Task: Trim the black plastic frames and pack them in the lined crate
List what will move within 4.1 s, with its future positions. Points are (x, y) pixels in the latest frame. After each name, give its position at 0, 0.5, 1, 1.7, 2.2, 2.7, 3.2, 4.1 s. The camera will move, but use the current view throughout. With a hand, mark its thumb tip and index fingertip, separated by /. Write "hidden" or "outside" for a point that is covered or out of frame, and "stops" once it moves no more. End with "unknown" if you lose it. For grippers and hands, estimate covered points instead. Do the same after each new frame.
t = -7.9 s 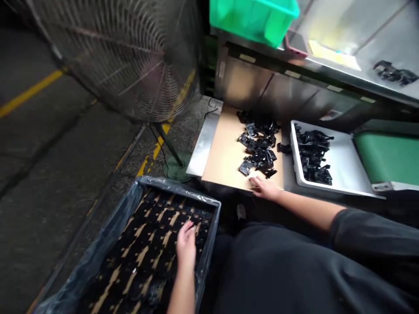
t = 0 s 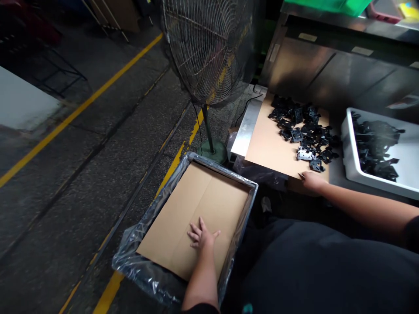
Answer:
brown cardboard sheet: hidden (200, 219) (209, 214) (272, 167) stops
black plastic frame: hidden hidden hidden (301, 151) (301, 151) (305, 150) (302, 146) (320, 144)
small trimming knife: (302, 176) (298, 176) (302, 173) (300, 172) (310, 177) hidden hidden hidden
right hand: (299, 182)/(301, 179) (296, 181)/(298, 177) (301, 177)/(300, 172) (297, 175)/(294, 171) (306, 179)/(302, 177) (330, 181)/(325, 186) (325, 181)/(322, 179) (333, 178)/(328, 177)

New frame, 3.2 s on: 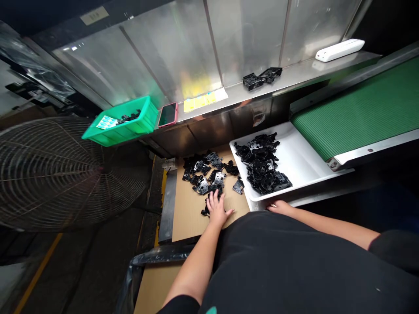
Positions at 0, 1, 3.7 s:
left hand: (230, 206)/(224, 194) (242, 195)/(240, 188) (220, 161)/(216, 155)

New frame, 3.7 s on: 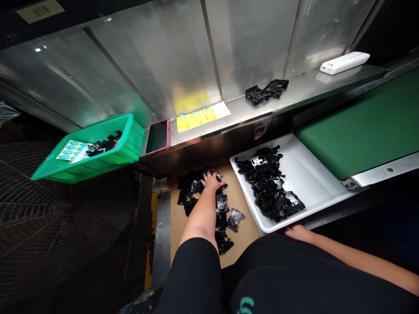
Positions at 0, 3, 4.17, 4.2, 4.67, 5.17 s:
black plastic frame: (223, 242) (214, 255) (205, 243) (205, 243) (205, 237) (204, 235)
left hand: (220, 178)/(215, 172) (215, 257)/(207, 249) (223, 254)/(211, 245) (223, 253)/(211, 245) (220, 243)/(209, 238) (223, 248)/(211, 240)

